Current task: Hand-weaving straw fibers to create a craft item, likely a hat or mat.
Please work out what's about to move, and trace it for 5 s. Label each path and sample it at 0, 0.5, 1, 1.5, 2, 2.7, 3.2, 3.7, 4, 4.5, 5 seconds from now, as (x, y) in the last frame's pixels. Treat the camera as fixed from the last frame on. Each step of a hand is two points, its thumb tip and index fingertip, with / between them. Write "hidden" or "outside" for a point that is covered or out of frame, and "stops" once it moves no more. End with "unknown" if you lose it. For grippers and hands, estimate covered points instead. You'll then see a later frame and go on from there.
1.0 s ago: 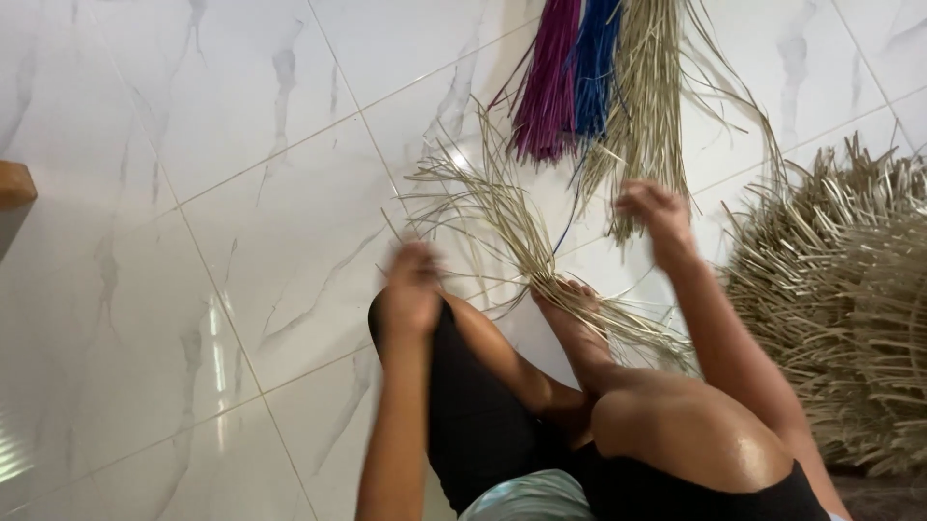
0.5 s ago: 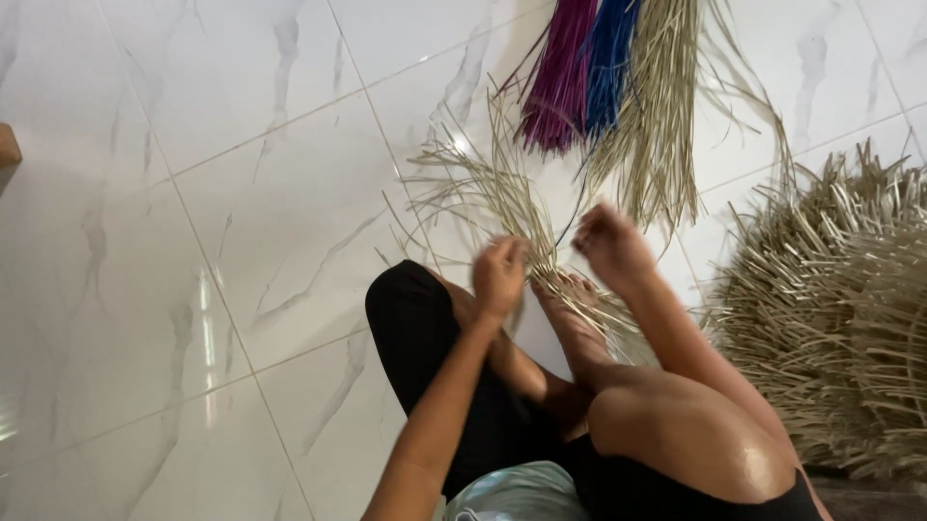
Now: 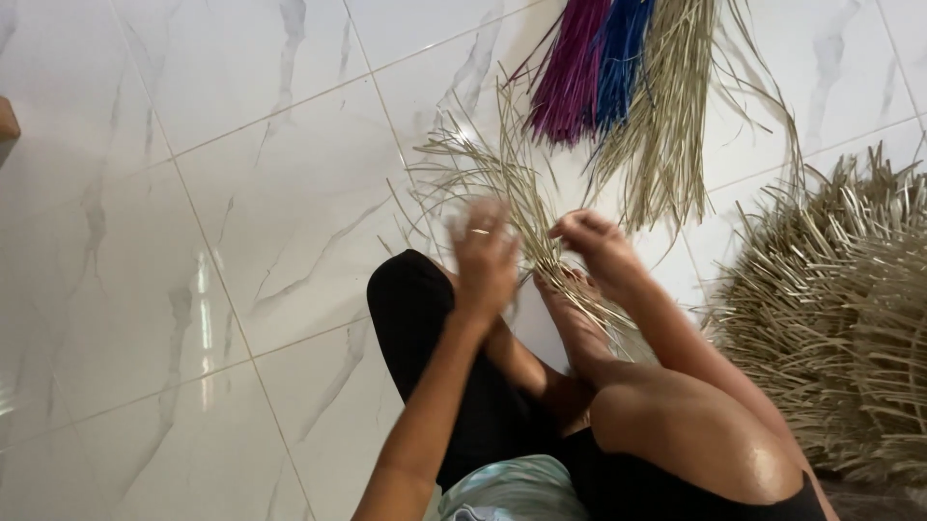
single natural straw strand: (565, 220) (573, 215) (575, 239) hidden hidden hidden hidden hidden hidden hidden hidden
left hand: (517, 236)/(509, 206) (548, 252)/(547, 252) (535, 264)/(531, 262) (535, 266)/(532, 263) (535, 269)/(534, 266) (533, 268)/(536, 265) (535, 270)/(537, 268) (538, 265)/(535, 265) (540, 265)/(536, 267) (542, 269)/(534, 271) (558, 271)/(532, 273)
right hand: (568, 224)/(566, 222) (558, 234)/(557, 232) (604, 223)/(609, 227) (552, 256)/(556, 250) (545, 274)/(549, 263) (545, 273)/(553, 271) (546, 273)/(549, 276) (544, 216)/(548, 215) (550, 271)/(557, 268) (546, 285)/(555, 275) (544, 302)/(562, 288)

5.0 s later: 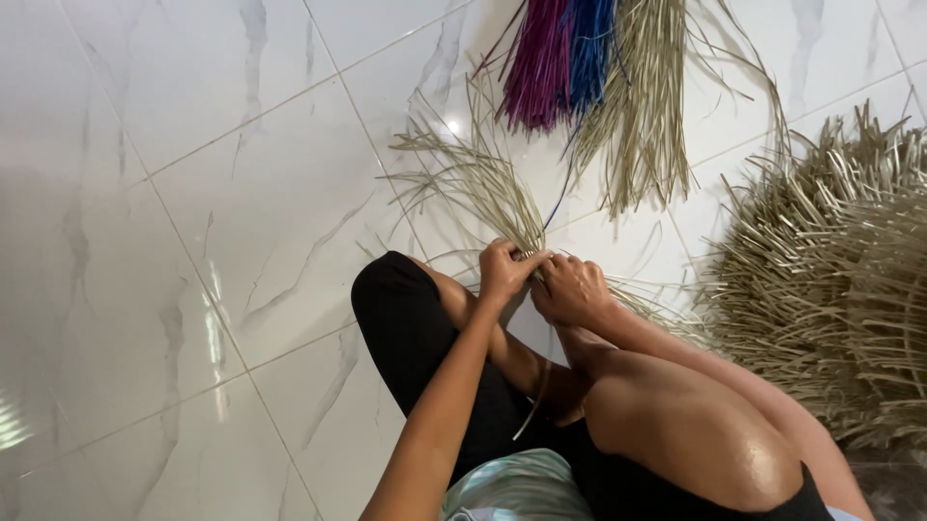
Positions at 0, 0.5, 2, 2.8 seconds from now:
partly woven straw bundle: (533, 253) (548, 211) (561, 214) (545, 232)
left hand: (548, 256)/(522, 260) (541, 207)/(530, 219) (553, 206)/(533, 192) (539, 243)/(537, 233)
right hand: (536, 289)/(554, 273) (553, 233)/(566, 206) (591, 226)/(599, 199) (550, 246)/(556, 231)

